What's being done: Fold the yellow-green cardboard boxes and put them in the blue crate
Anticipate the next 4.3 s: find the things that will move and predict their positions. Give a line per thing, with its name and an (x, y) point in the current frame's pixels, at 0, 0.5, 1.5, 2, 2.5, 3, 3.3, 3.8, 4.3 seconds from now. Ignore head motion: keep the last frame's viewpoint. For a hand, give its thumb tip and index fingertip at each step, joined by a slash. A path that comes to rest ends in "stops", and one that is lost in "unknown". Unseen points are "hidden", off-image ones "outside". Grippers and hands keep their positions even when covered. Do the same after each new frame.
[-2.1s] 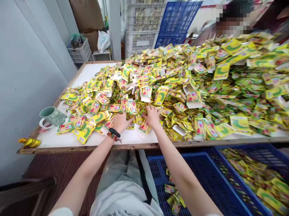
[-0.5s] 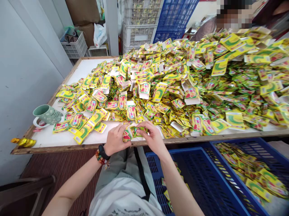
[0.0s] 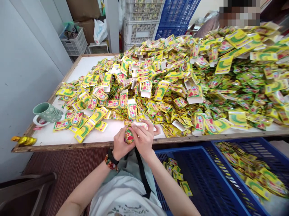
yellow-green cardboard box: (129, 137) (129, 139) (172, 196) hidden hidden hidden hidden hidden hidden
yellow-green cardboard box: (132, 110) (132, 110) (132, 110) (132, 110) (132, 110) (131, 127) (134, 125) (136, 134) (132, 138)
bunch of small yellow-green sachets: hidden hidden hidden hidden (129, 121) (149, 127) (164, 127) (144, 129) (134, 128)
left hand: (134, 138)/(128, 125) (135, 139)/(128, 128) (130, 133)/(130, 128) (120, 116)/(121, 117) (131, 126)/(130, 117) (133, 130)/(126, 120) (133, 131)/(137, 123) (134, 137)/(135, 127) (137, 138)/(133, 128)
right hand: (132, 128)/(128, 126) (136, 131)/(138, 120) (154, 144)/(155, 137) (139, 111)/(136, 110) (130, 124)/(129, 120) (151, 125)/(153, 124) (164, 126)/(168, 125) (145, 127)/(142, 126) (135, 131)/(131, 130)

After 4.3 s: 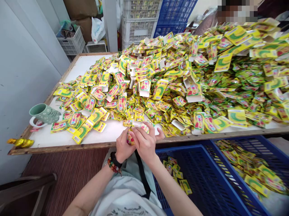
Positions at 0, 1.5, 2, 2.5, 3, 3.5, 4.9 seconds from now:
yellow-green cardboard box: (122, 104) (122, 104) (122, 104) (122, 104) (122, 99) (135, 123) (134, 144)
bunch of small yellow-green sachets: hidden hidden (129, 114) (136, 121) (139, 123) (149, 117) hidden
left hand: (136, 138)/(132, 128) (120, 117)/(124, 115) (121, 113)/(124, 110) (117, 116)/(120, 115) (127, 103)/(121, 97) (134, 125)/(133, 115) (138, 141)/(134, 126)
right hand: (134, 131)/(130, 130) (137, 128)/(136, 122) (130, 116)/(131, 108) (134, 120)/(133, 118) (134, 125)/(133, 121) (151, 118)/(149, 114) (133, 139)/(132, 131)

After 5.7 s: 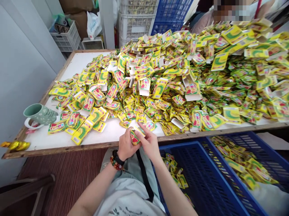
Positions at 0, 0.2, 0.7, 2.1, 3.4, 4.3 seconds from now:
left hand: (141, 139)/(134, 128) (143, 142)/(135, 128) (141, 140)/(133, 127) (140, 150)/(138, 133) (118, 120)/(128, 116) (142, 127)/(145, 119)
right hand: (135, 131)/(136, 121) (133, 136)/(131, 126) (136, 133)/(133, 125) (136, 148)/(130, 135) (143, 132)/(138, 124) (147, 128)/(146, 124)

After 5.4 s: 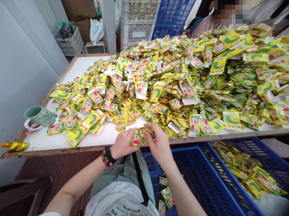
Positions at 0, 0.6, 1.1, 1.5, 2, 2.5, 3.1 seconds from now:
yellow-green cardboard box: (136, 139) (128, 135) (129, 138) (129, 136) (146, 144) hidden hidden
bunch of small yellow-green sachets: (145, 133) (134, 130) hidden hidden hidden hidden hidden
bunch of small yellow-green sachets: hidden hidden hidden hidden hidden (145, 115) (138, 126)
left hand: (138, 145)/(138, 130) (139, 141)/(133, 128) (139, 143)/(135, 134) (139, 143)/(133, 129) (140, 152)/(140, 140) (123, 119)/(126, 118) (119, 115)/(126, 109)
right hand: (146, 130)/(142, 127) (140, 134)/(134, 126) (136, 134)/(134, 126) (134, 134)/(132, 128) (148, 147)/(145, 137) (143, 117)/(143, 115) (135, 128)/(135, 121)

